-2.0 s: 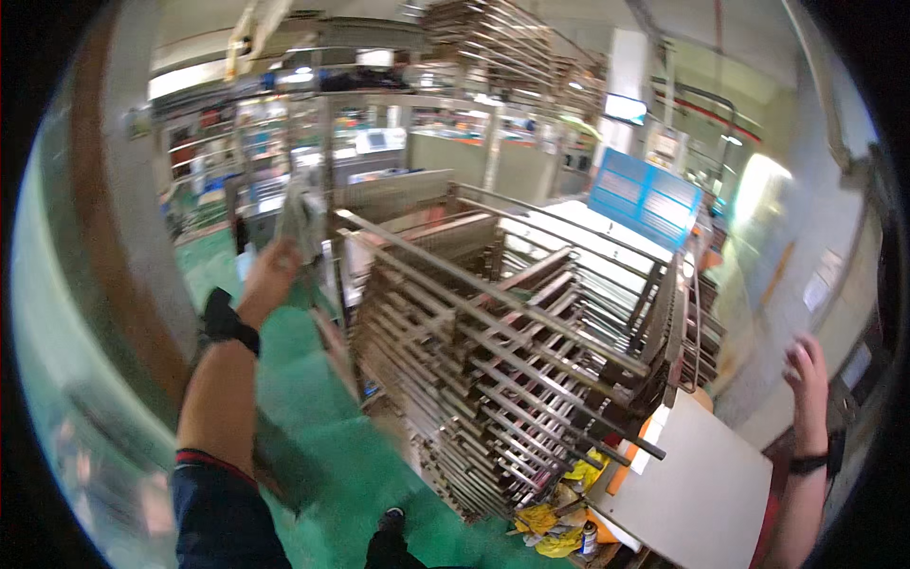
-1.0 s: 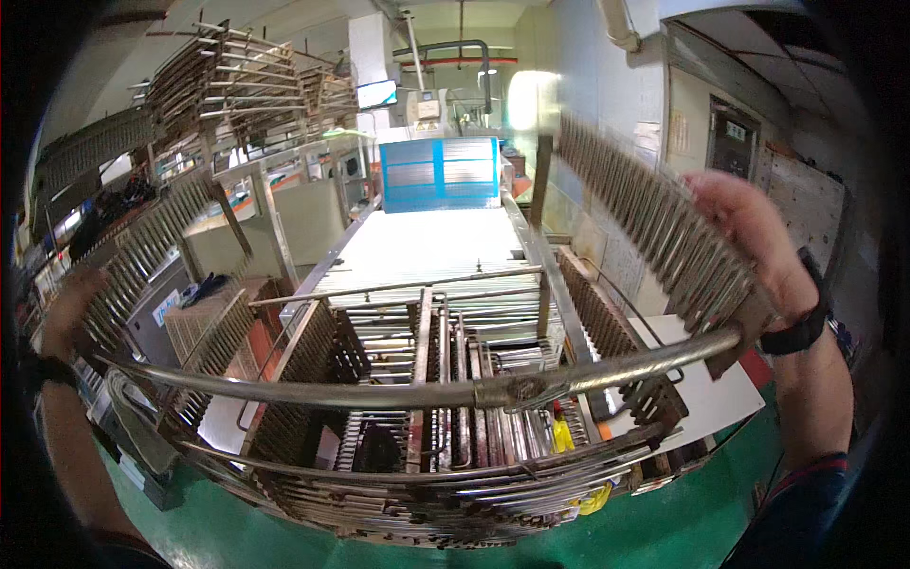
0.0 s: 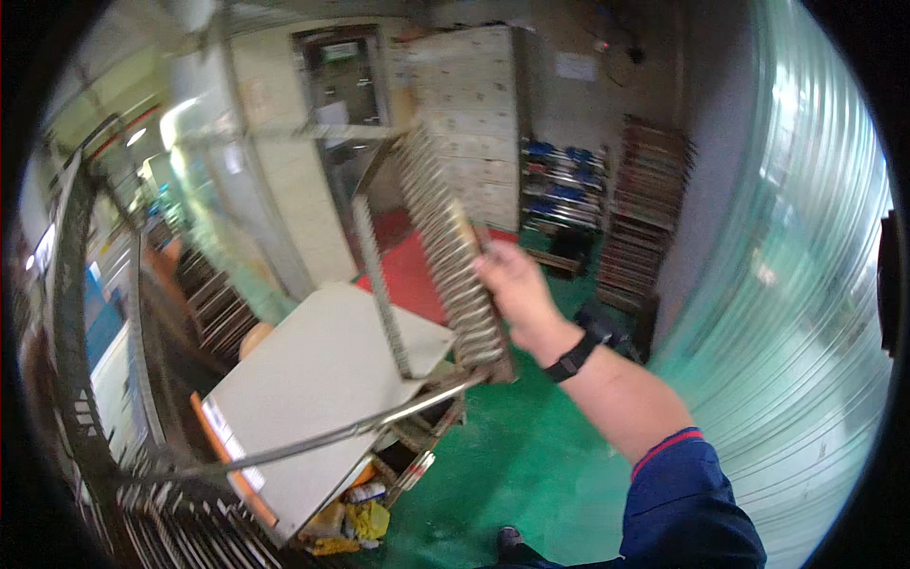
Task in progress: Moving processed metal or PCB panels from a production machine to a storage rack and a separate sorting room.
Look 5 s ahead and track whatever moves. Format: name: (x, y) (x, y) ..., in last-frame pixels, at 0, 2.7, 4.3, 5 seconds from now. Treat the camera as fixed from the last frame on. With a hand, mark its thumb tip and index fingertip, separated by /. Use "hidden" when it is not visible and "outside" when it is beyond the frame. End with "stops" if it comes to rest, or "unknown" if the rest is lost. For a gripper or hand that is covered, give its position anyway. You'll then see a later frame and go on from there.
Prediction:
slotted metal rack: (270, 313) (392, 510) (293, 369) (293, 369)
stool with round woven seat: (256, 339) (256, 339) (269, 350) (262, 356)
left hand: (57, 342)/(66, 357) (490, 363)/(486, 366) (298, 336)/(301, 338) (286, 347)/(297, 359)
right hand: (483, 258)/(477, 252) (303, 256)/(298, 261) (275, 330)/(277, 328) (249, 339)/(248, 339)

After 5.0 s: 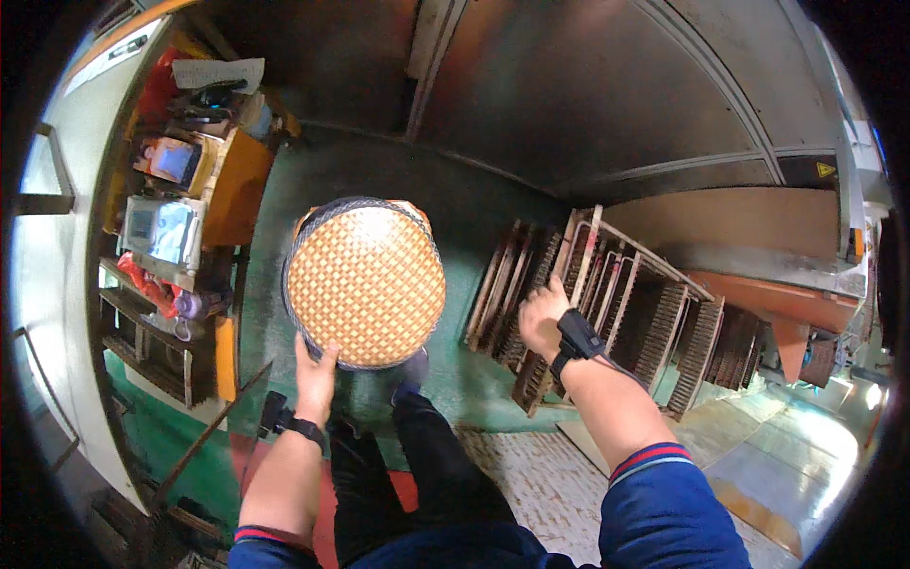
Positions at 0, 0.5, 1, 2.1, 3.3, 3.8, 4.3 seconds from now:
stool with round woven seat: (364, 284) (331, 252) stops
left hand: (357, 342)/(329, 324) (307, 486)/(301, 476) (257, 467)/(259, 461) (253, 394)/(262, 394) unknown
right hand: (549, 314)/(558, 312) (489, 394)/(495, 386) (436, 493)/(448, 493) outside unknown

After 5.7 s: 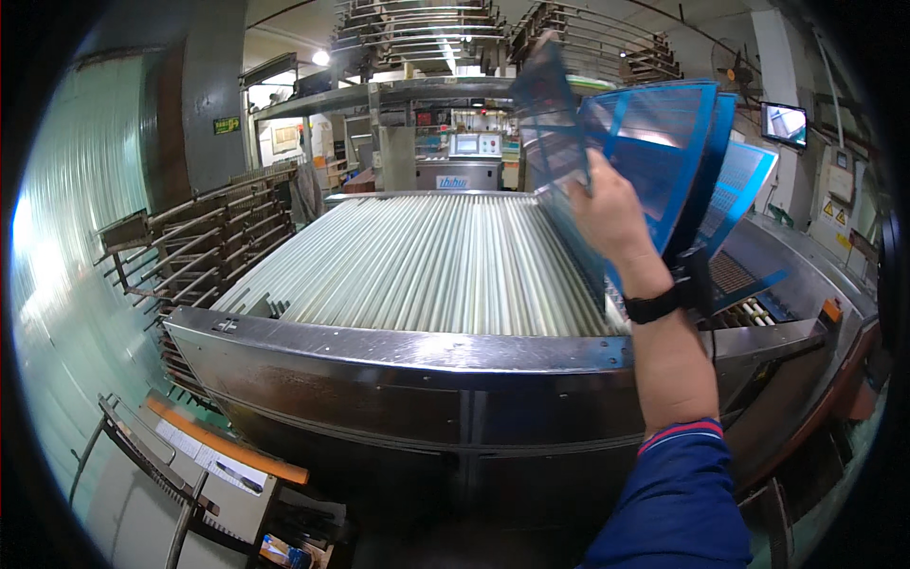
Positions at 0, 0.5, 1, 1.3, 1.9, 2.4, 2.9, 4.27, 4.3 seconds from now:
blue and copper PCB panel: (557, 164) (493, 163) (233, 290) (102, 247) hidden hidden hidden hidden hidden
right hand: (582, 169)/(583, 153) (534, 141)/(521, 117) (330, 275)/(321, 274) unknown

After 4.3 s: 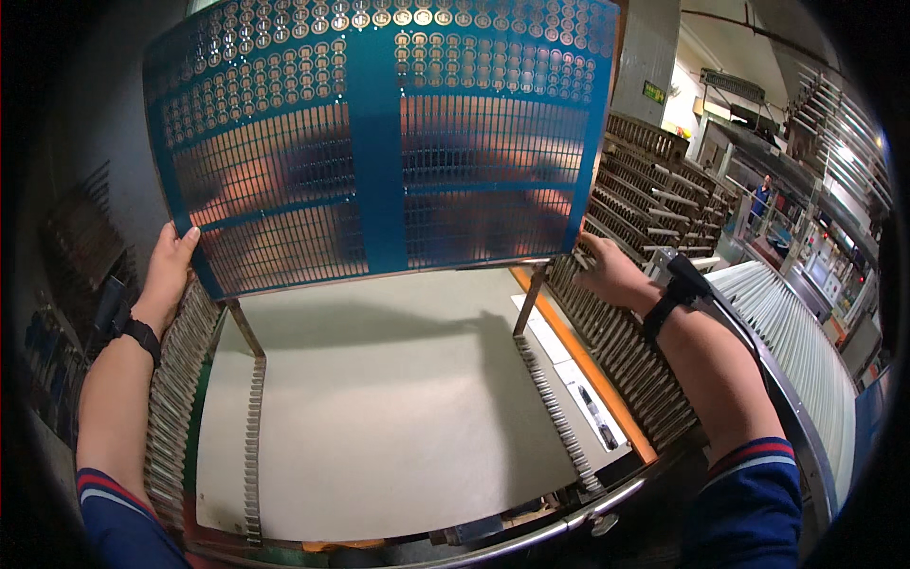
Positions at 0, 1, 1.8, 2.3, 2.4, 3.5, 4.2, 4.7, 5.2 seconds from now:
slotted metal rack: (398, 420) (398, 420) (398, 420) (398, 420) (398, 420) (398, 420) (416, 411) (386, 412) (380, 367)
blue and copper PCB panel: (377, 142) (373, 154) (387, 192) (387, 226) (386, 227) (384, 240) (360, 197) (348, 158) (348, 300)
left hand: (195, 229)/(198, 223) (189, 223)/(192, 217) (209, 258)/(206, 247) (207, 230)/(206, 228) (200, 219)/(198, 215) (196, 224)/(192, 221) (178, 231)/(161, 230) (82, 251)/(87, 252) (59, 328)/(66, 300)
right hand: (580, 282)/(582, 235) (578, 276)/(571, 232) (580, 202)/(577, 204) (570, 210)/(569, 214) (576, 198)/(573, 202) (564, 209)/(567, 214) (612, 264)/(615, 269) (636, 288)/(643, 265) (776, 39)/(761, 18)

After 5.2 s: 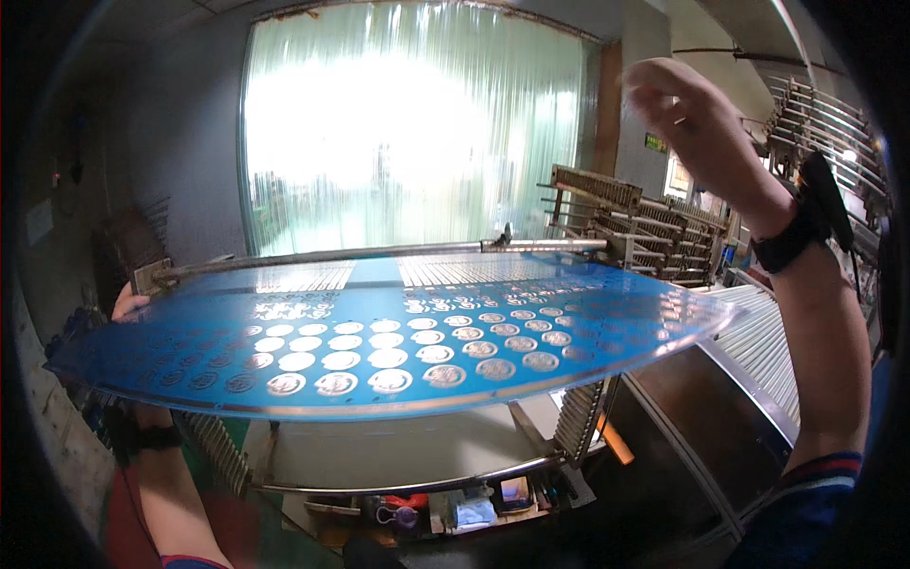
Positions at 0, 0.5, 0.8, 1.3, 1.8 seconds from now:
slotted metal rack: (398, 370) (386, 345) (375, 351) (381, 356) (388, 353)
blue and copper PCB panel: (377, 320) (385, 337) (388, 350) (388, 363) (367, 363)
left hand: (141, 309)/(150, 291) (147, 299)/(146, 283) (144, 298)/(143, 280) (138, 290)/(138, 272) (130, 289)/(127, 271)
right hand: (639, 101)/(635, 85) (541, 237)/(512, 220) (508, 223)/(500, 220) (506, 220)/(495, 215) (522, 225)/(516, 191)

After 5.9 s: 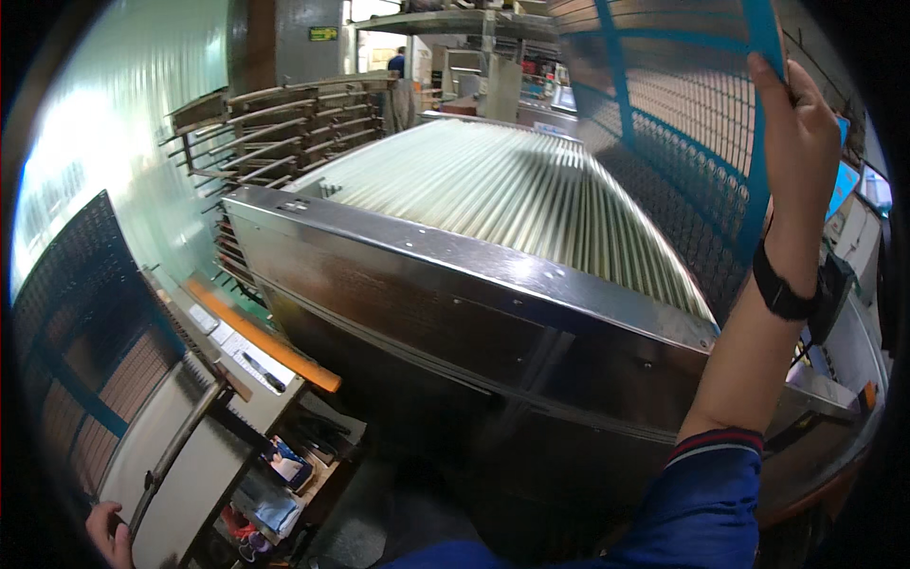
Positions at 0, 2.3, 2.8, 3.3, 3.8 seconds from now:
blue and copper PCB panel: (668, 128) (434, 118) (195, 270) hidden hidden
right hand: (750, 61)/(756, 73) (621, 151)/(580, 123) (559, 161)/(553, 131) outside (138, 164)/(147, 100)

